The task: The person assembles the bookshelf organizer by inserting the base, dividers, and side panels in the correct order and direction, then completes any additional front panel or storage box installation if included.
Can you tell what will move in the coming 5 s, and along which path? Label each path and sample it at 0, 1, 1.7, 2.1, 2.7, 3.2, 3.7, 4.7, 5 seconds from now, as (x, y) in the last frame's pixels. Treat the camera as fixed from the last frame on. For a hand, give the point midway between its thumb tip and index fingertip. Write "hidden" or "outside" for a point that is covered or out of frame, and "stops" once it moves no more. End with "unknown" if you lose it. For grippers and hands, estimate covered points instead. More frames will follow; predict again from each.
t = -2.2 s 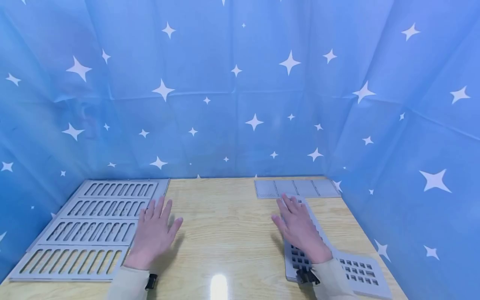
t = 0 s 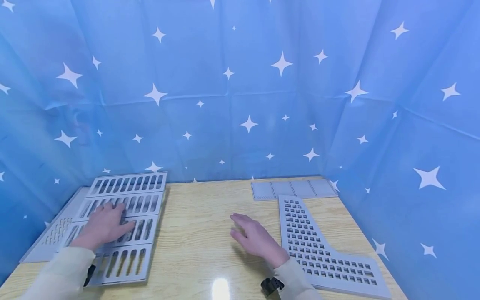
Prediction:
gray slotted base panel: (120, 221) (191, 230) (194, 233) (191, 233) (191, 233) (191, 233) (192, 237) (197, 244) (197, 244)
gray L-shaped lattice divider: (308, 246) (308, 246) (308, 246) (308, 246) (308, 246) (309, 238) (292, 209) (256, 178) (256, 179)
left hand: (134, 213) (209, 223) (211, 226) (195, 229) (187, 232) (187, 233) (189, 239) (192, 247) (192, 247)
right hand: (237, 223) (248, 217) (252, 217) (274, 211) (317, 237) (321, 234) (304, 197) (270, 175) (270, 175)

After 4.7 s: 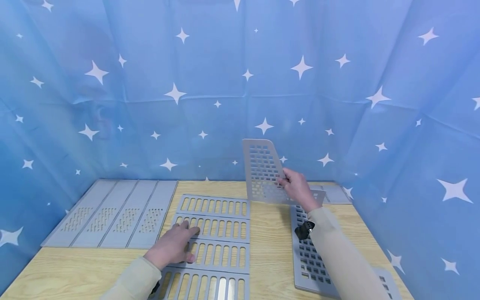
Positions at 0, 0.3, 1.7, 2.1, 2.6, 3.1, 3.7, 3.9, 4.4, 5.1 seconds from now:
gray slotted base panel: (209, 242) (209, 242) (209, 242) (208, 241) (215, 238) (227, 237) (225, 235) (224, 234) (219, 226) (218, 226)
gray L-shaped lattice divider: (270, 180) (270, 181) (261, 181) (259, 177) (241, 171) (223, 166) (211, 171) (207, 172) (205, 165) (205, 165)
left hand: (204, 245) (203, 245) (198, 224) (198, 212) (205, 208) (215, 211) (211, 212) (211, 219) (206, 217) (198, 231)
right hand: (284, 178) (284, 178) (305, 196) (303, 194) (285, 189) (267, 184) (254, 184) (249, 184) (284, 191) (334, 245)

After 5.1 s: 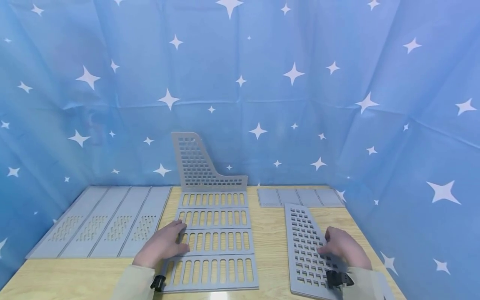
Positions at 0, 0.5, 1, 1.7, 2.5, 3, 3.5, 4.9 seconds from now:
gray L-shaped lattice divider: (313, 256) (315, 244) (293, 212) (268, 186) (266, 186) (261, 186) (246, 184) (212, 186)
left hand: (193, 237) (192, 231) (192, 233) (192, 233) (193, 230) (194, 225) (199, 223) (198, 235)
right hand: (328, 247) (332, 234) (309, 202) (284, 181) (278, 182) (274, 181) (258, 182) (269, 201)

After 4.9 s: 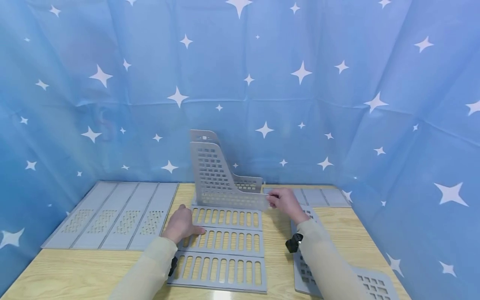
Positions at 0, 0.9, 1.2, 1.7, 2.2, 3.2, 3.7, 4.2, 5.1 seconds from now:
gray L-shaped lattice divider: (319, 257) (319, 257) (319, 257) (317, 249) (294, 214) (283, 209) (274, 208) (273, 209) (251, 203)
left hand: (204, 231) (201, 238) (202, 241) (201, 241) (200, 236) (201, 247) stops
right hand: (275, 200) (309, 220) (326, 245) (329, 237) (308, 199) (295, 201) (292, 204) (316, 221) (298, 217)

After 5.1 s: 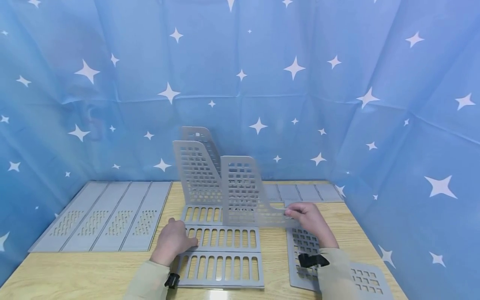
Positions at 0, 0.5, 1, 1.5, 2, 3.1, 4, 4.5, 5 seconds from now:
gray L-shaped lattice divider: (246, 200) (228, 202) (228, 201) (205, 201) (200, 201) (198, 194) stops
gray L-shaped lattice divider: (313, 253) (313, 253) (313, 253) (313, 253) (313, 253) (313, 253) (305, 226) (285, 215) (286, 220)
right hand: (292, 213) (273, 214) (287, 218) (272, 219) (264, 218) (306, 223) (316, 211) (298, 209) (300, 222)

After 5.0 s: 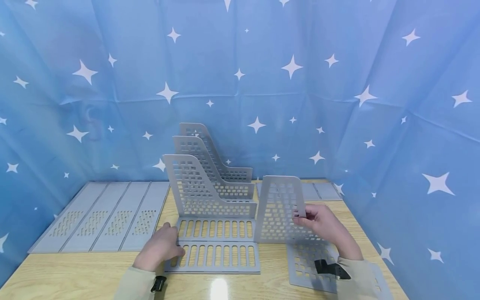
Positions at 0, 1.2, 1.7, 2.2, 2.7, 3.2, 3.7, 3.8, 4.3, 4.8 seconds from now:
gray L-shaped lattice divider: (285, 218) (241, 217) (207, 214) (200, 217) (193, 217) stops
gray L-shaped lattice divider: (311, 253) (311, 253) (311, 253) (311, 253) (311, 253) (311, 253) (311, 253) (311, 251) (307, 243) (289, 228)
left hand: (186, 247) (182, 251) (183, 251) (183, 251) (186, 249) (185, 245) (183, 261) stops
right hand: (299, 220) (303, 232) (273, 234) (275, 236) (267, 237) (267, 239) (312, 233) (317, 236) (315, 227) (299, 213)

